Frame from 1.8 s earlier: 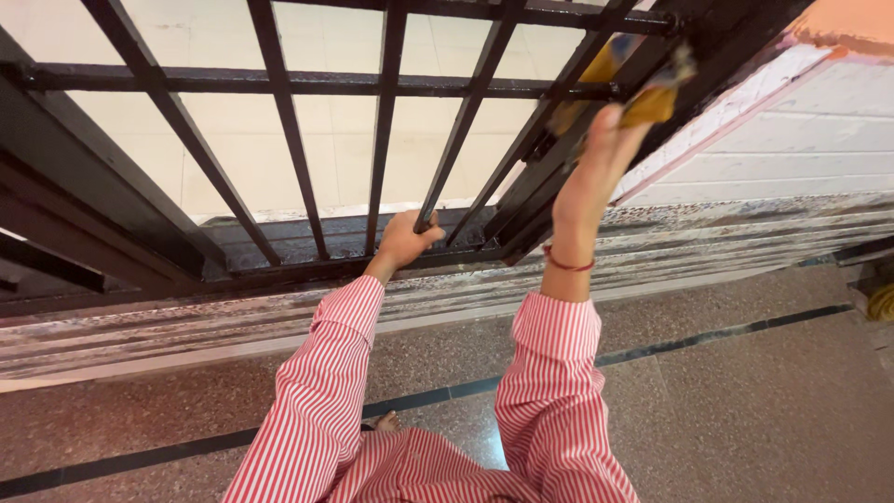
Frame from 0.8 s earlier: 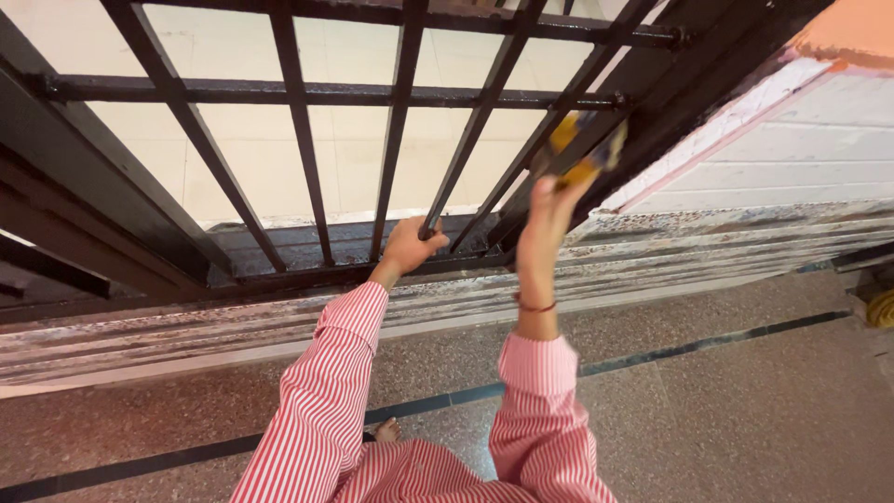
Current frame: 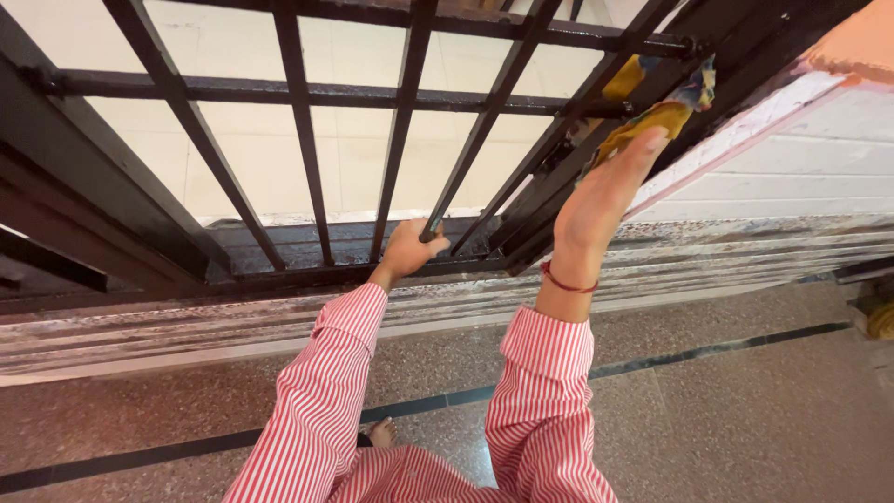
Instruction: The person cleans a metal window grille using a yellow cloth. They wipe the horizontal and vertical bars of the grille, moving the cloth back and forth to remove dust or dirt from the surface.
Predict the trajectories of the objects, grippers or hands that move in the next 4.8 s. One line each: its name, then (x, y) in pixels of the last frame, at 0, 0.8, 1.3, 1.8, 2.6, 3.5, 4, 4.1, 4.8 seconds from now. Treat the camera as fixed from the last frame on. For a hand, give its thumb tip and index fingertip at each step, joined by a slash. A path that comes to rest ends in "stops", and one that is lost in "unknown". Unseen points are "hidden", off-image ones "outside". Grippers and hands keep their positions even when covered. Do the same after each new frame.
yellow patterned cloth: (654, 112) (484, 260) (527, 233) (504, 242) (555, 187) (590, 163) (578, 155) (550, 181) (568, 168)
right hand: (648, 147)/(672, 114) (464, 257)/(487, 247) (508, 235)/(540, 222) (486, 244)/(505, 229) (551, 186)/(555, 179) (583, 174)/(611, 146) (576, 156)/(581, 146) (546, 187)/(554, 176) (572, 167)/(596, 151)

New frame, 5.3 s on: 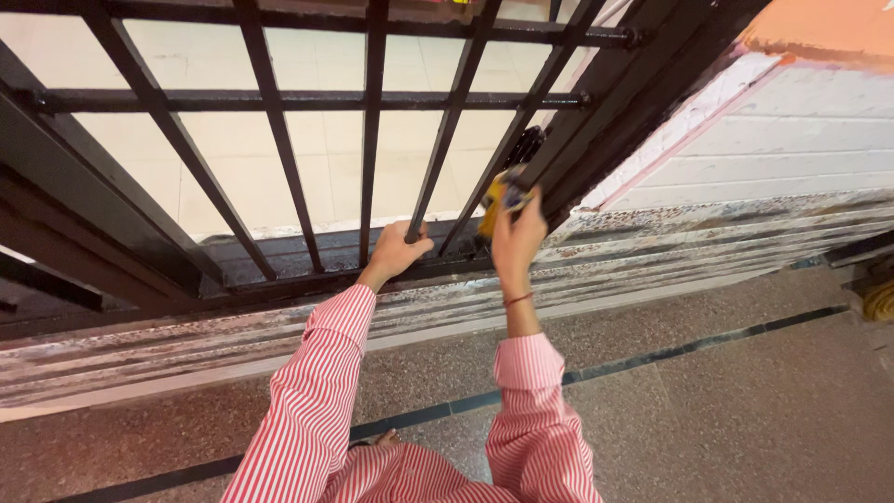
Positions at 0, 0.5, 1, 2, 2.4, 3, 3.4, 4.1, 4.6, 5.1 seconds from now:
yellow patterned cloth: (503, 196) (523, 178) (505, 198) (551, 140) (517, 185) (548, 146) (496, 215) (511, 187) (478, 234) (539, 147)
right hand: (507, 191)/(521, 175) (526, 177)/(539, 164) (497, 205)/(510, 191) (556, 129)/(569, 105) (514, 190)/(537, 171) (544, 155)/(576, 132) (490, 222)/(510, 206) (507, 201)/(539, 177) (479, 243)/(503, 221) (534, 166)/(582, 141)

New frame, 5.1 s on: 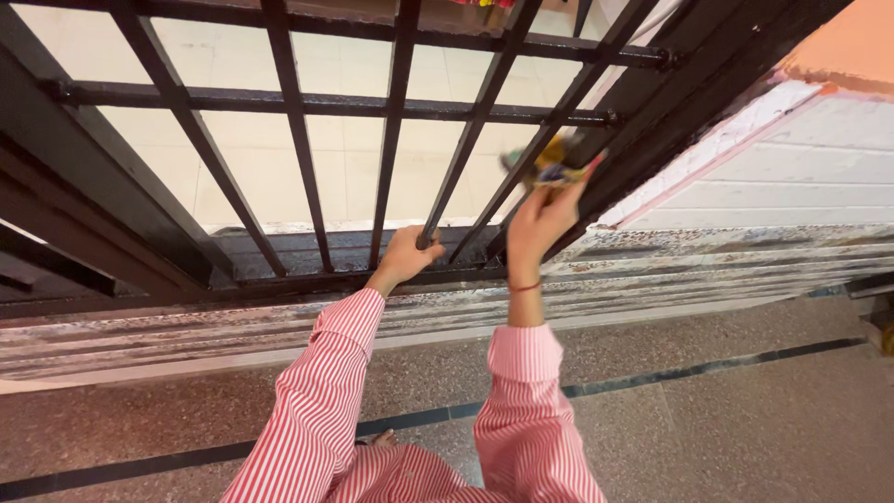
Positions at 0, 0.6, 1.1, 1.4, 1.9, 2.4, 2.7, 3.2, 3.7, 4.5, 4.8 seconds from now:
yellow patterned cloth: (555, 162) (571, 139) (518, 205) (486, 242) (599, 120) (513, 209) (488, 246) (545, 178) (535, 193) (615, 118) (553, 178)
right hand: (548, 180)/(598, 158) (571, 141)/(620, 119) (516, 217)/(549, 193) (483, 255)/(511, 232) (580, 139)/(640, 112) (511, 222)/(552, 203) (484, 259)/(516, 238) (539, 188)/(587, 162) (529, 202)/(571, 188) (590, 124)/(627, 108) (540, 183)/(587, 168)

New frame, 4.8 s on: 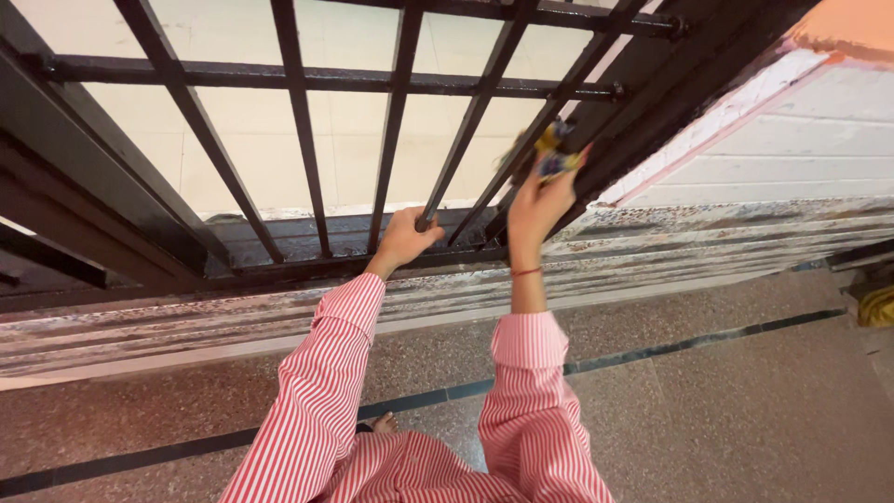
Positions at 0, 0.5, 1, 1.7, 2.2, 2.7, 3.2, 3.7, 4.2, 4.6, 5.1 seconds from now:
yellow patterned cloth: (553, 154) (484, 228) (606, 113) (649, 49) (646, 46) (635, 51) (561, 141) (595, 97) (509, 196) (479, 233) (458, 234)
right hand: (540, 158)/(588, 142) (474, 236)/(485, 226) (615, 153)/(614, 123) (640, 38)/(658, 24) (640, 39)/(645, 28) (638, 43)/(646, 33) (559, 135)/(554, 132) (591, 93)/(596, 87) (510, 196)/(505, 201) (481, 235)/(484, 228) (454, 249)/(451, 242)

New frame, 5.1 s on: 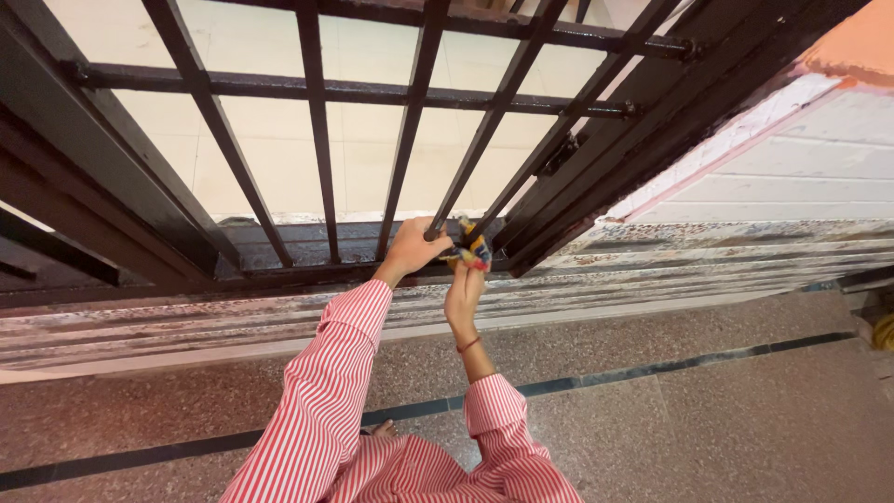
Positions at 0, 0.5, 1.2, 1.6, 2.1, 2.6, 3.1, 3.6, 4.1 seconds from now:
yellow patterned cloth: (469, 246) (528, 159) (518, 155) (490, 203) (461, 245) (542, 151) (482, 216) (457, 251) (540, 143)
left hand: (448, 242)/(438, 243) (446, 241)/(439, 242) (445, 241)/(438, 242) (446, 242)/(432, 245) (460, 235)/(445, 211) (464, 238)/(455, 215) (459, 236)/(449, 219) stops
right hand: (465, 261)/(462, 253) (528, 161)/(518, 163) (524, 150)/(523, 148) (488, 197)/(481, 198) (453, 248)/(461, 232) (574, 135)/(542, 123) (494, 215)/(481, 204) (464, 254)/(458, 245) (559, 143)/(558, 129)

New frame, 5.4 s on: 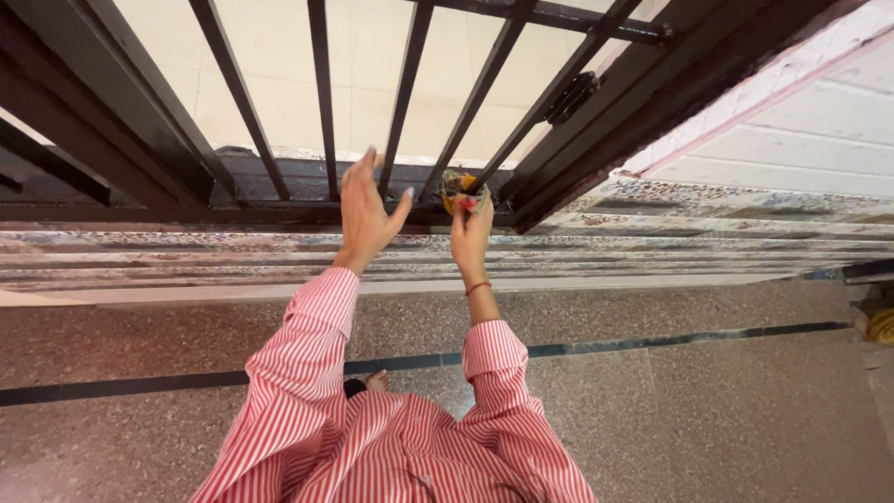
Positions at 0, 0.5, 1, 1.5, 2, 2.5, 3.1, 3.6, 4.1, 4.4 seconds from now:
yellow patterned cloth: (462, 193) (464, 190) (551, 82) (499, 143) (466, 189) (502, 149) (550, 115) (477, 188) (468, 191) (467, 190)
left hand: (409, 190)/(371, 148) (425, 180)/(416, 180) (421, 173)/(413, 184) (424, 177)/(416, 181) (425, 180)/(421, 181) (428, 186)/(426, 182) (429, 192)/(429, 185) (427, 189)/(427, 178) stops
right hand: (460, 202)/(463, 194) (457, 201)/(463, 191) (558, 78)/(557, 74) (504, 137)/(494, 139) (462, 189)/(460, 188) (508, 149)/(509, 146) (573, 108)/(565, 94) (484, 181)/(471, 182) (469, 188)/(468, 189) (457, 197)/(469, 190)

